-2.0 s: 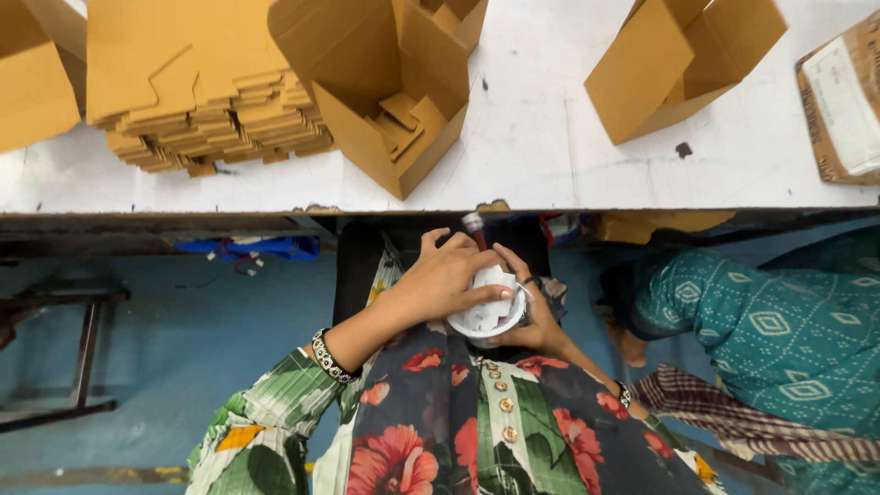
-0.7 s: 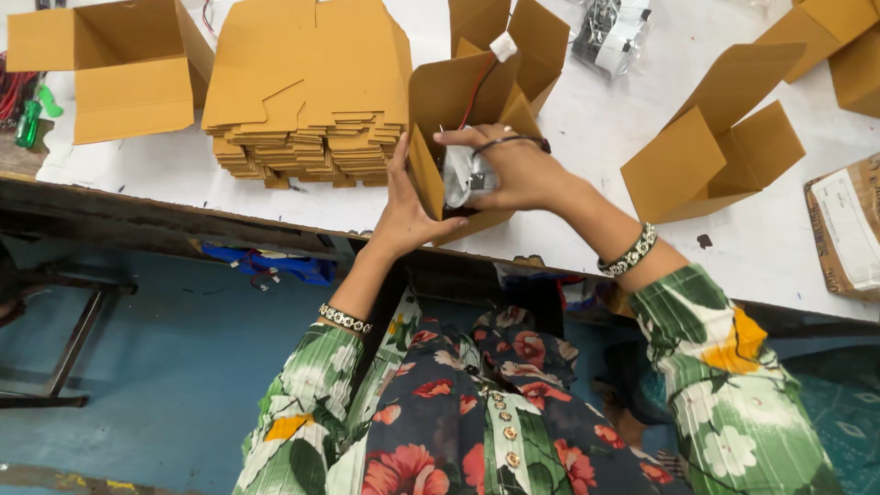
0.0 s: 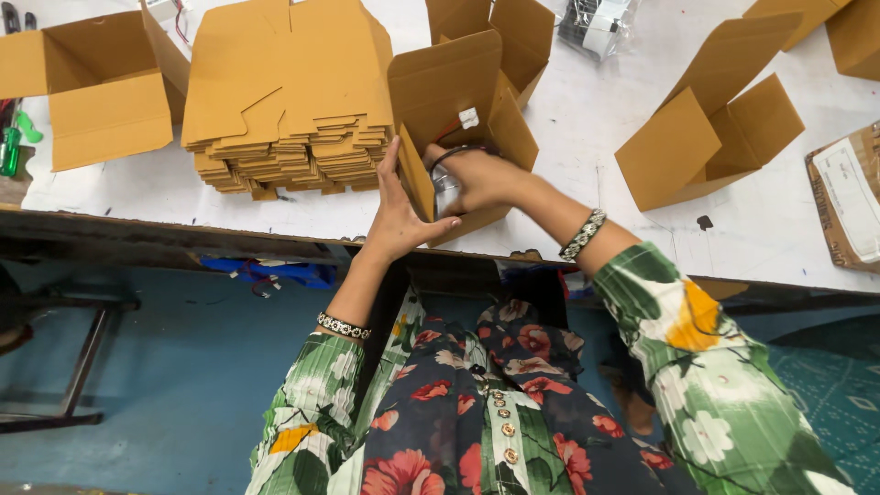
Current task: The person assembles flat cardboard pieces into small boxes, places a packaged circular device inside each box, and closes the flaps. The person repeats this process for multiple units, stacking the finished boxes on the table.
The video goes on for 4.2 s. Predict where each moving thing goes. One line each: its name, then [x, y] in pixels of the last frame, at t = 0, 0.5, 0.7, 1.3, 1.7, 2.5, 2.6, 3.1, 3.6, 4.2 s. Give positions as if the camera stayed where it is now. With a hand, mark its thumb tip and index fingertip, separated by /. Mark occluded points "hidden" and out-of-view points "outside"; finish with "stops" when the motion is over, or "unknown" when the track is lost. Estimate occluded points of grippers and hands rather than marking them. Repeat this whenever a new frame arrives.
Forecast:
small brown cardboard box: [461, 158] [459, 164] [457, 164] [465, 164] [464, 159] [475, 172] [484, 173] [474, 190] stops
bagged round light with wires: [448, 186] [465, 190] [465, 190] [459, 193] [453, 188] [486, 206] [486, 206] [486, 206] [486, 206] [462, 207]
left hand: [459, 224]/[391, 137] [455, 226]/[393, 140] [455, 227]/[393, 142] [459, 226]/[399, 140] [460, 227]/[399, 141] [446, 228]/[414, 142] [440, 227]/[428, 147] [456, 186]/[426, 156] [414, 176]/[410, 166] [418, 173]/[422, 162]
right hand: [449, 217]/[429, 165] [521, 182]/[500, 160] [483, 158]/[466, 134] [461, 161]/[463, 152] [457, 188]/[452, 163] [580, 111]/[572, 108] [545, 135]/[537, 124] [488, 179]/[503, 146] [511, 180]/[548, 155] [455, 238]/[453, 236]

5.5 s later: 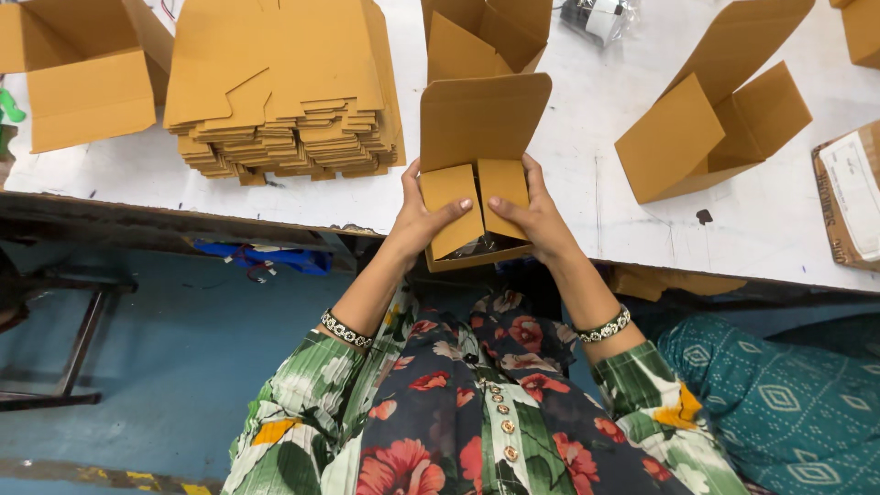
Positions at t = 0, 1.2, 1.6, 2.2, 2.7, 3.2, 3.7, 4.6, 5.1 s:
small brown cardboard box: [476, 199] [473, 206] [473, 202] [473, 200] [475, 200] [477, 200] [514, 207] [799, 80] [779, 40]
small brown cardboard box: [708, 131] [708, 131] [708, 131] [708, 131] [708, 131] [708, 131] [708, 131] [708, 131] [572, 153]
left hand: [465, 201]/[425, 161] [454, 253]/[442, 207] [464, 243]/[454, 204] [460, 234]/[455, 217] [454, 257]/[458, 226] [452, 251]/[458, 235] [465, 230]/[457, 186] [519, 237]/[508, 210] [509, 246]/[467, 170]
right hand: [494, 203]/[513, 159] [498, 255]/[501, 206] [491, 239]/[496, 210] [497, 221]/[503, 209] [493, 250]/[497, 224] [491, 248]/[499, 230] [517, 263]/[553, 213] [805, 110]/[836, 103] [675, 122]/[620, 113]

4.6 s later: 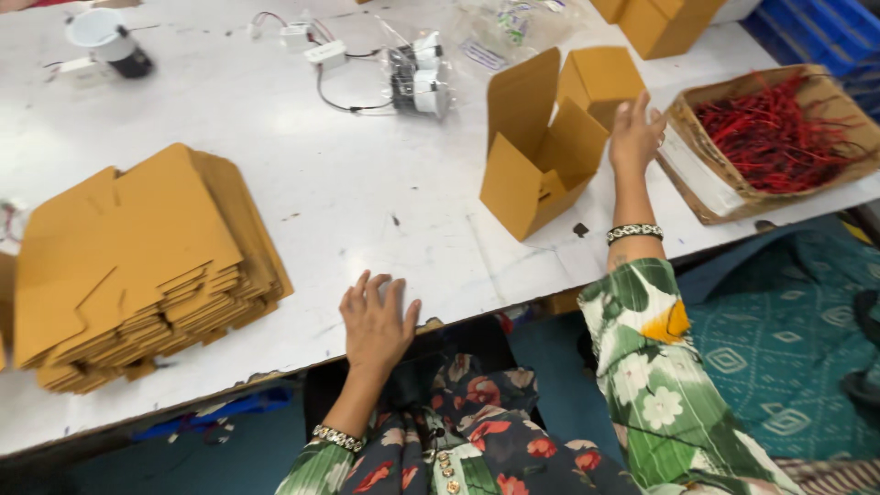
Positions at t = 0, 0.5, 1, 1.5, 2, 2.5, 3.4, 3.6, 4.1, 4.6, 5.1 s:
small brown cardboard box: [602, 85] [577, 67] stops
small brown cardboard box: [540, 165] [437, 210] [330, 249] [342, 253] [334, 247] [331, 247] [340, 240] [334, 248] stops
bagged round light with wires: [419, 92] [419, 92] [419, 92] [409, 102] [403, 146] [401, 171] [427, 126] [476, 170] [490, 220] [445, 235] [467, 353]
left hand: [415, 302]/[397, 281] [405, 316]/[340, 263] [330, 313]/[264, 284] [344, 311]/[284, 282] [340, 312]/[280, 283] [334, 314]/[274, 284] [339, 307]/[282, 278] [310, 308]/[251, 289] [410, 424]/[413, 409] [414, 405]/[413, 387] [415, 319]/[444, 317]
right hand: [614, 109]/[637, 95] [502, 161]/[464, 163] [395, 141]/[401, 100] [382, 100]/[400, 80] [400, 112]/[364, 135] [411, 204]/[389, 128] [415, 154]/[424, 124] [470, 186]/[469, 171] [484, 236]/[485, 220] [446, 263]/[454, 223] [486, 398]/[463, 327]

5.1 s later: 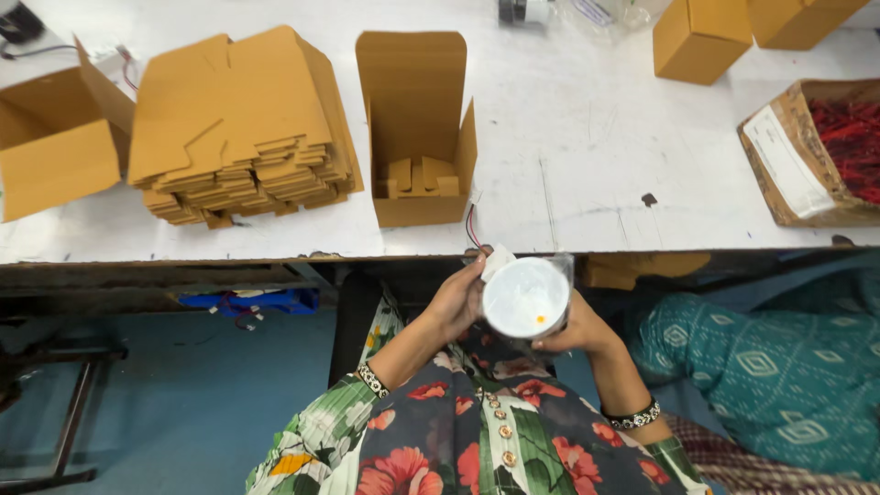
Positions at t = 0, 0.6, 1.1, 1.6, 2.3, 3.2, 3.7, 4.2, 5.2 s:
small brown cardboard box: [419, 154] [419, 154] [419, 154] [419, 154] [419, 154] [419, 154] [419, 154] [431, 157] [437, 158]
bagged round light with wires: [527, 298] [482, 291] [448, 354] [454, 342] [449, 346] [476, 345] [491, 295] [451, 101] [419, 160]
left hand: [481, 255]/[507, 261] [452, 302]/[444, 272] [434, 362]/[441, 323] [438, 350]/[422, 315] [421, 350]/[413, 330] [441, 389]/[451, 346] [437, 288]/[432, 246] [388, 115]/[373, 103] [386, 106]/[380, 111]
right hand: [539, 344]/[527, 273] [488, 336]/[482, 271] [476, 385]/[459, 329] [478, 368]/[471, 307] [469, 389]/[456, 330] [472, 384]/[468, 321] [477, 319]/[491, 259] [429, 132]/[464, 68] [420, 194]/[425, 135]

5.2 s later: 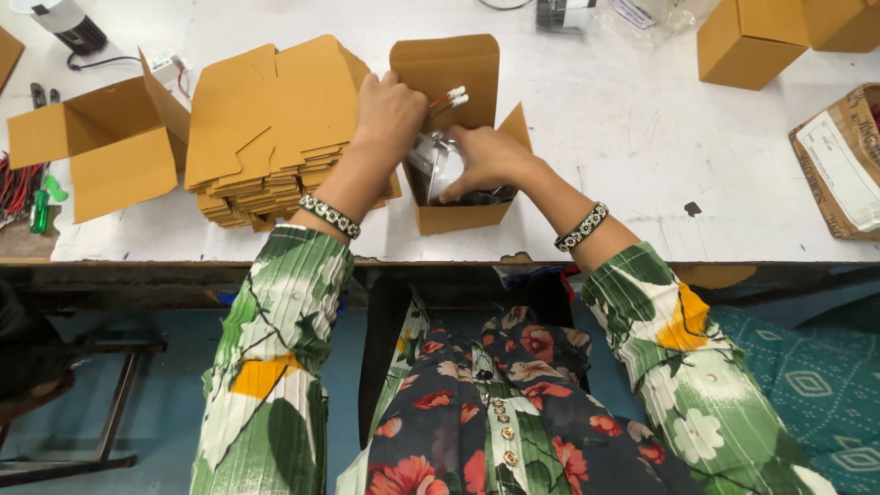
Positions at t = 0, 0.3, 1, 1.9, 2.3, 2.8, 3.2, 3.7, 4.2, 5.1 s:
small brown cardboard box: [465, 165] [464, 169] [477, 177] [480, 170] [482, 161] [477, 157] [479, 167] [483, 168] [487, 165] [481, 170]
bagged round light with wires: [447, 168] [446, 177] [452, 193] [460, 184] [457, 171] [446, 170] [451, 187] stops
left hand: [416, 113]/[410, 118] [422, 147]/[415, 147] [433, 155]/[429, 155] [440, 152]/[447, 122] [433, 166]/[420, 137] [422, 164]/[420, 140] [424, 163]/[423, 138] [426, 167]/[425, 142] [432, 183]/[427, 151] [451, 230]/[445, 217]
right hand: [447, 201]/[454, 142] [446, 208]/[460, 178] [461, 219]/[468, 191] [451, 196]/[485, 185] [446, 188]/[453, 127] [445, 196]/[450, 137] [445, 200]/[452, 168] [441, 194]/[451, 158] [455, 201]/[450, 134] [475, 184]/[482, 168]

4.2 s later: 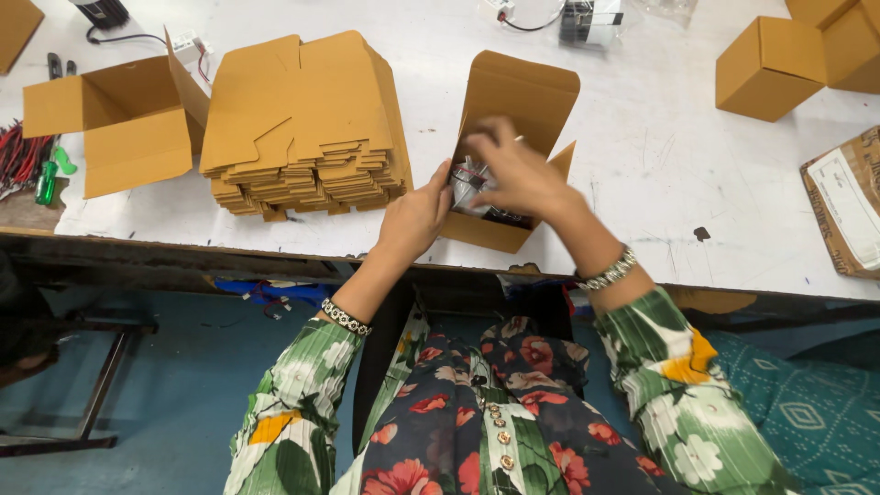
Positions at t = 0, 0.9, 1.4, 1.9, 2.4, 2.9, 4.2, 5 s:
bagged round light with wires: [477, 190] [472, 193] [485, 185] [472, 184] [473, 190] [475, 191] [470, 192] [497, 209]
left hand: [449, 190]/[447, 158] [464, 238]/[459, 224] [464, 205]/[446, 153] [473, 236]/[442, 168] [459, 234]/[434, 174] [453, 211]/[424, 160] [457, 192]/[444, 149] [486, 233]/[482, 175]
right hand: [471, 209]/[472, 143] [492, 193]/[500, 178] [486, 204]/[490, 157] [470, 213]/[481, 157] [492, 167]/[497, 122] [465, 204]/[466, 175] [480, 186]/[479, 167] [496, 216]/[503, 161]

